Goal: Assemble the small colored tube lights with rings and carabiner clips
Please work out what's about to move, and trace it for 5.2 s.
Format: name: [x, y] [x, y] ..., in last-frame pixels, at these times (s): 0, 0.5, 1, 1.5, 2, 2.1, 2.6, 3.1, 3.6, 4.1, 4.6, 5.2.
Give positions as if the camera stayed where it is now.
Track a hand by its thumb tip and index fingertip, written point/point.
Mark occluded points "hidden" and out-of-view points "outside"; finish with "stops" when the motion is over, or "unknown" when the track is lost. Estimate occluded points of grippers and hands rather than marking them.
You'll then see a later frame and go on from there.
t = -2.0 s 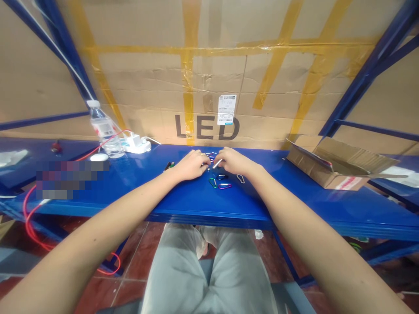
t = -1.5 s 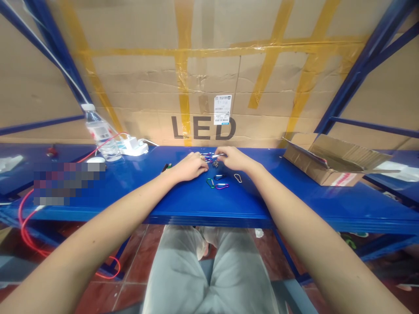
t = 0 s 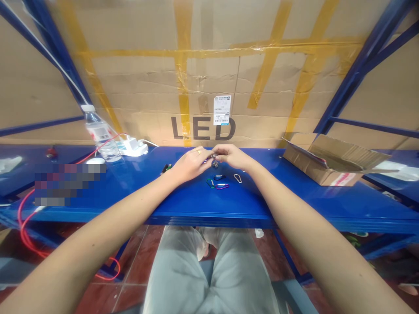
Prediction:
silver tube light: [214, 155] [213, 156] [215, 165] [216, 163] [213, 160] [213, 159] [213, 157] [214, 157] [213, 157] [215, 156] [209, 168] [207, 163]
left hand: [213, 160]/[215, 155] [204, 155]/[206, 153] [202, 168]/[206, 169] [201, 173]/[204, 176] [204, 161]/[208, 159] [206, 160]/[209, 159] [210, 160]/[213, 160] [210, 158]/[211, 157] [211, 161]/[213, 159] [209, 159]/[212, 157] [193, 154]/[196, 154] [197, 162]/[199, 165]
right hand: [215, 160]/[212, 156] [215, 161]/[212, 158] [221, 164]/[212, 168] [220, 163]/[213, 165] [215, 163]/[211, 163] [214, 162]/[211, 161] [213, 162]/[211, 159] [215, 163]/[214, 157] [214, 166]/[213, 159] [213, 164]/[214, 158] [206, 174]/[206, 169] [206, 171]/[207, 168]

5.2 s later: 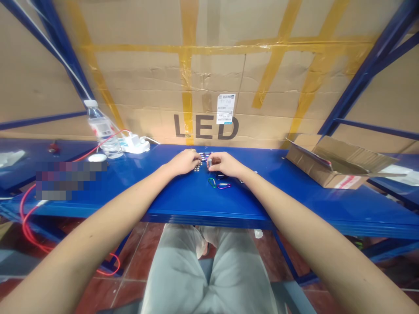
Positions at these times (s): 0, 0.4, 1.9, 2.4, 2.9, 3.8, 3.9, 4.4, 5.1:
silver tube light: [209, 162] [212, 163] [214, 157] [216, 156] [217, 155] [214, 157] [214, 157] [214, 156] [212, 152]
left hand: [199, 160]/[201, 164] [200, 163]/[200, 168] [210, 157]/[211, 156] [214, 158]/[217, 159] [205, 154]/[208, 154] [207, 170]/[206, 169] [207, 170]/[206, 170] [209, 155]/[208, 153] [211, 157]/[212, 151]
right hand: [208, 170]/[209, 167] [213, 166]/[210, 165] [218, 163]/[214, 161] [218, 161]/[214, 161] [220, 160]/[214, 158] [218, 162]/[213, 161] [218, 162]/[213, 161] [218, 162]/[213, 161] [214, 159]/[209, 148]

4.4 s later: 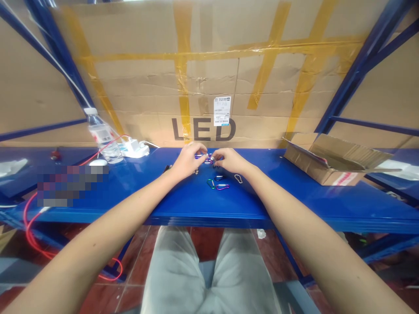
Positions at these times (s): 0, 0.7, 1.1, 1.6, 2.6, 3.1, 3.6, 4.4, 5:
silver tube light: [213, 158] [210, 154] [203, 151] [200, 151] [203, 152] [203, 152] [203, 151] [207, 158] [207, 158]
left hand: [207, 157]/[206, 155] [209, 159]/[210, 152] [204, 149]/[204, 151] [200, 149]/[203, 150] [204, 153]/[205, 154] [204, 153]/[206, 154] [206, 153]/[206, 154] [208, 160]/[211, 161] [208, 159]/[210, 161]
right hand: [217, 163]/[211, 162] [212, 161]/[207, 150] [213, 156]/[212, 152] [222, 161]/[220, 160] [223, 162]/[218, 162] [217, 163]/[215, 164] [215, 165]/[214, 165] [211, 158]/[209, 157] [215, 157]/[213, 160]

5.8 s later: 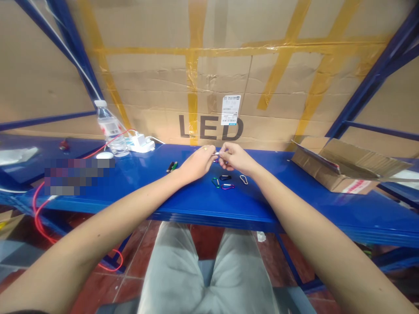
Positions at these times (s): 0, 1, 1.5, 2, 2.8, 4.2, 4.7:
silver carabiner clip: [244, 179] [244, 179] [244, 179] [244, 179] hidden [215, 164] [212, 164]
right hand: [218, 154]/[222, 154] [217, 155]/[221, 155] [218, 160]/[223, 157] [227, 166]/[239, 165] [230, 159]/[223, 159] [217, 162]/[214, 164] [218, 164]/[214, 165]

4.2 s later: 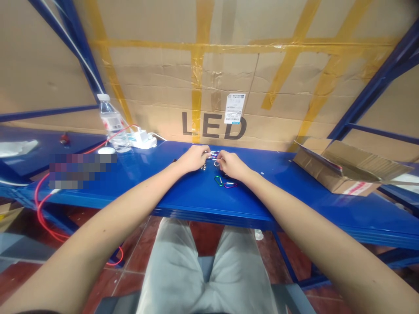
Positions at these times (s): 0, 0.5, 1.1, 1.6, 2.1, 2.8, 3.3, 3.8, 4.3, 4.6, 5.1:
silver carabiner clip: [217, 162] [214, 162] [215, 162] [221, 155] hidden hidden hidden hidden hidden hidden hidden
left hand: [209, 154]/[211, 157] [210, 155]/[211, 158] [210, 159]/[213, 163] [207, 153]/[210, 155] [218, 150]/[218, 151] [197, 131]/[219, 143] [196, 130]/[219, 144] stops
right hand: [219, 160]/[216, 162] [220, 162]/[216, 163] [220, 162]/[214, 166] [226, 155]/[221, 154] [217, 157]/[220, 164] [212, 162]/[206, 165] [211, 162]/[203, 162] [210, 162]/[201, 160] [208, 161]/[202, 162] [208, 163]/[202, 161] [208, 163]/[201, 158]

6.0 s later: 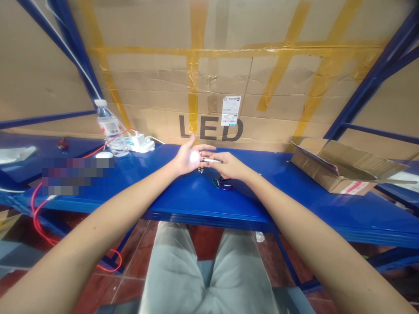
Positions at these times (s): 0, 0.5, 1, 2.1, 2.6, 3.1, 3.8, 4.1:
silver tube light: [211, 160] [211, 162] [212, 160] [215, 157] [212, 151] [211, 149] [209, 147] [203, 156]
small silver end cap with ring: hidden hidden hidden hidden [218, 151] [218, 149] [216, 149] [211, 156]
left hand: [193, 132]/[216, 149] [195, 132]/[215, 149] [194, 131]/[216, 149] [209, 145]/[213, 151] [207, 150]/[205, 152] [206, 146]/[203, 150] [202, 145]/[202, 147] [199, 156]/[199, 156]
right hand: [205, 163]/[200, 159] [206, 165]/[203, 166] [206, 165]/[203, 165] [211, 160]/[213, 163] [217, 155]/[218, 152] [219, 152]/[219, 149] [222, 153]/[219, 154] [219, 156]/[216, 158]

